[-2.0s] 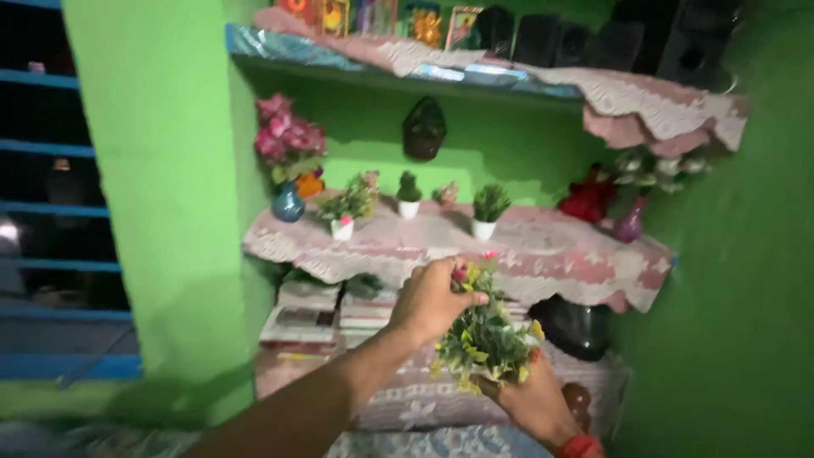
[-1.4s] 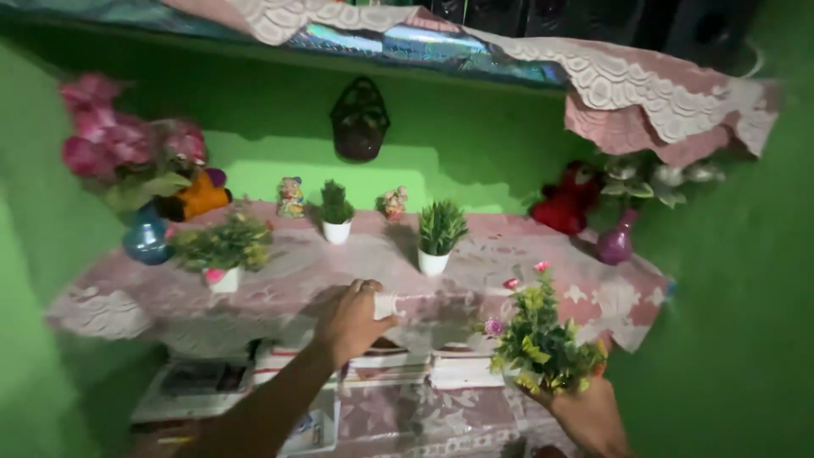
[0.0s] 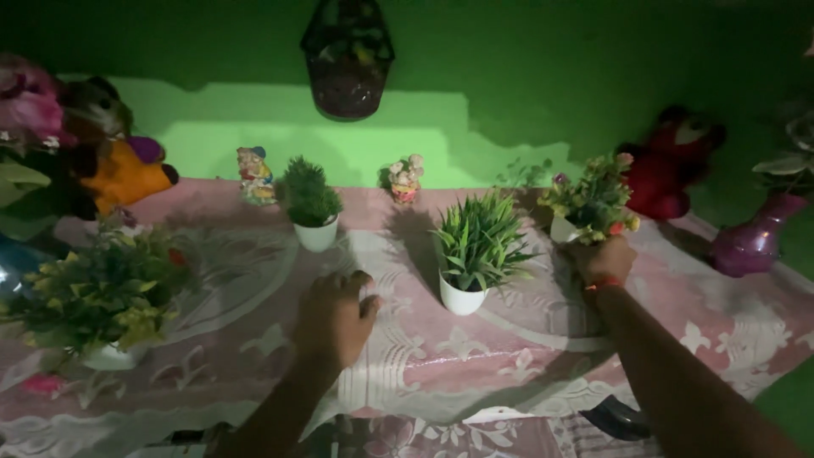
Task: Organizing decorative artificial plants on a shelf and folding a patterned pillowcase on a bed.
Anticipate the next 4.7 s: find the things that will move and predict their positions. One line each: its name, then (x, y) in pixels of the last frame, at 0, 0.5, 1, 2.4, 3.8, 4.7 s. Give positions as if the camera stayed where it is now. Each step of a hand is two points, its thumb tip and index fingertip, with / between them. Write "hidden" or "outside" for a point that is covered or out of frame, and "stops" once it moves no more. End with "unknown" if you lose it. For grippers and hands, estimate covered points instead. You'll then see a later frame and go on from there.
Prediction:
left hand: (379, 300)/(369, 282) (378, 303)/(368, 285) (379, 304)/(368, 287) (361, 297)/(348, 302) unknown
right hand: (562, 247)/(597, 240) (560, 250)/(585, 244) (568, 249)/(573, 246) (564, 343)/(565, 323) unknown

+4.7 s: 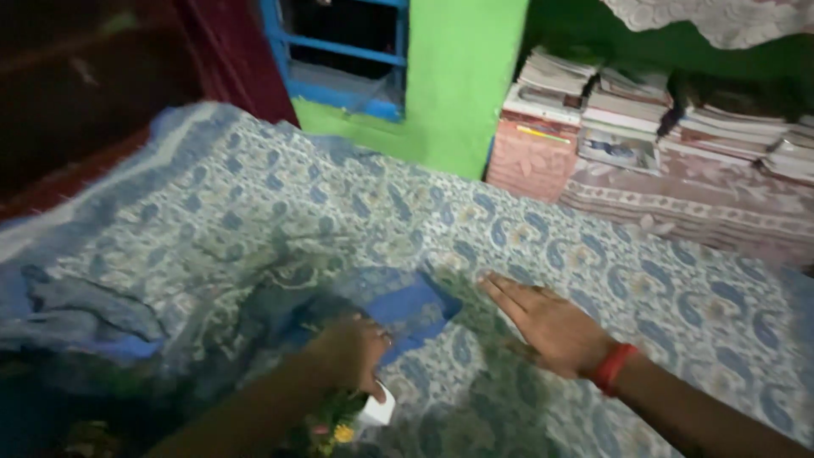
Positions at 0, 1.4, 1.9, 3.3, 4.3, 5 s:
artificial plant with yellow and red flowers in white pot: (346, 413) (616, 242) (767, 213) outside outside outside
left hand: (374, 403)/(376, 352) (608, 279)/(634, 272) (702, 252)/(780, 228) outside outside outside
right hand: (507, 344)/(483, 281) (610, 300)/(596, 282) (723, 264)/(712, 252) outside outside outside

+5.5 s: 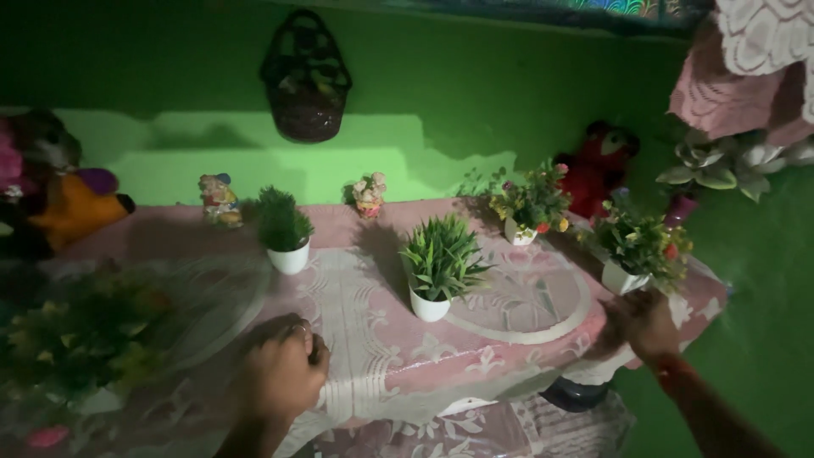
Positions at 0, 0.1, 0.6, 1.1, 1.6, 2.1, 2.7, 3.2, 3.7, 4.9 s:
artificial plant with yellow and red flowers in white pot: (636, 251) (658, 237) stops
left hand: (320, 344)/(307, 347) (317, 344)/(306, 348) (308, 378)/(286, 365) outside unknown
right hand: (607, 306)/(617, 304) (609, 313)/(626, 296) outside/(599, 420) outside unknown

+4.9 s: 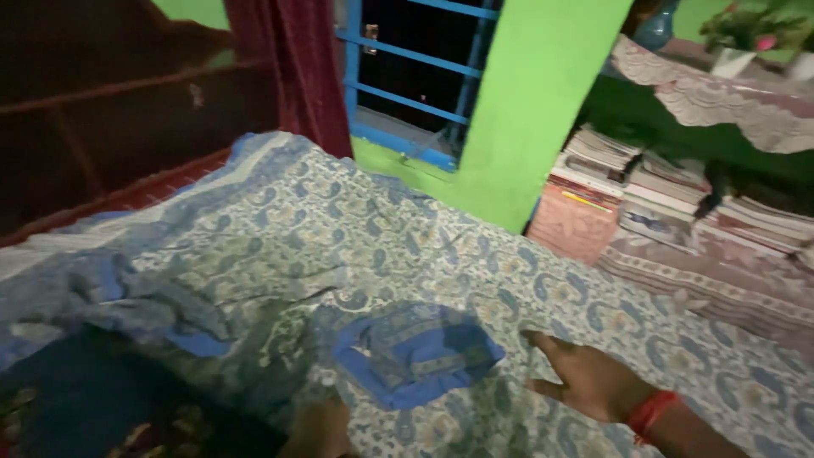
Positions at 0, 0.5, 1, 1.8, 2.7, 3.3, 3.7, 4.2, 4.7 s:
small yellow-green artificial sprig: hidden (431, 360) (762, 191) outside outside outside hidden hidden hidden
left hand: (377, 455)/(366, 437) (431, 356)/(430, 344) (753, 182)/(740, 165) outside outside outside outside stops
right hand: (534, 385)/(532, 337) (586, 350)/(572, 319) outside/(805, 139) outside outside outside outside outside outside

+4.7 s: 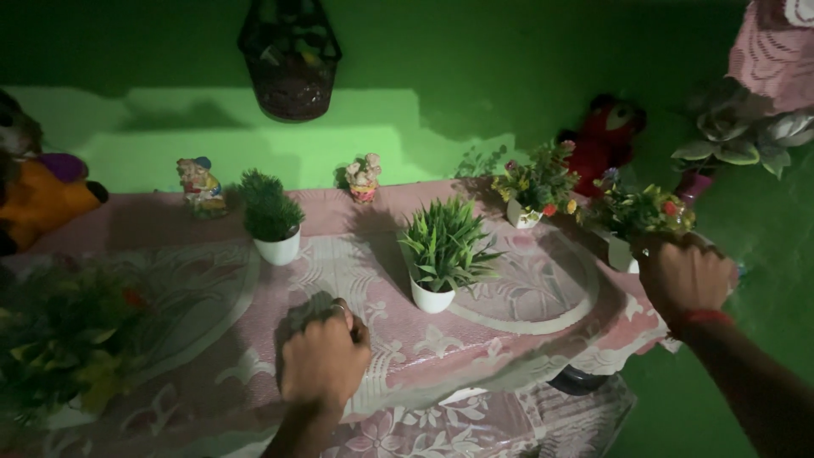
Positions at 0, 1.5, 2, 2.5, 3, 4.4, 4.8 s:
left hand: (358, 324)/(343, 331) (356, 329)/(340, 328) (326, 444)/(321, 381) unknown
right hand: (650, 248)/(663, 263) (674, 282)/(686, 272) (804, 455)/(808, 440) unknown

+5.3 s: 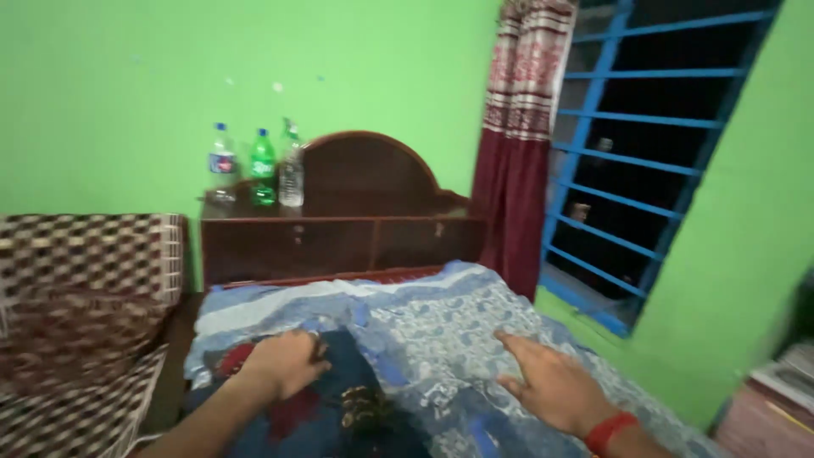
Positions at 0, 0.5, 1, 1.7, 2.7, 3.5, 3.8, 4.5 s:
dark blue folded quilt with butterfly pattern: (318, 407) (318, 407) (318, 407) (318, 407) (318, 407) (318, 407) (318, 407) (337, 420)
left hand: (327, 368)/(317, 359) (302, 409)/(288, 370) (301, 435)/(286, 375) (298, 453)/(292, 402) (309, 452)/(301, 392) (320, 438)/(316, 377) (304, 405)/(298, 382) (329, 345)/(315, 345)
right hand: (502, 378)/(501, 327) (423, 445)/(428, 391) outside/(396, 446) outside/(393, 444) outside outside outside outside

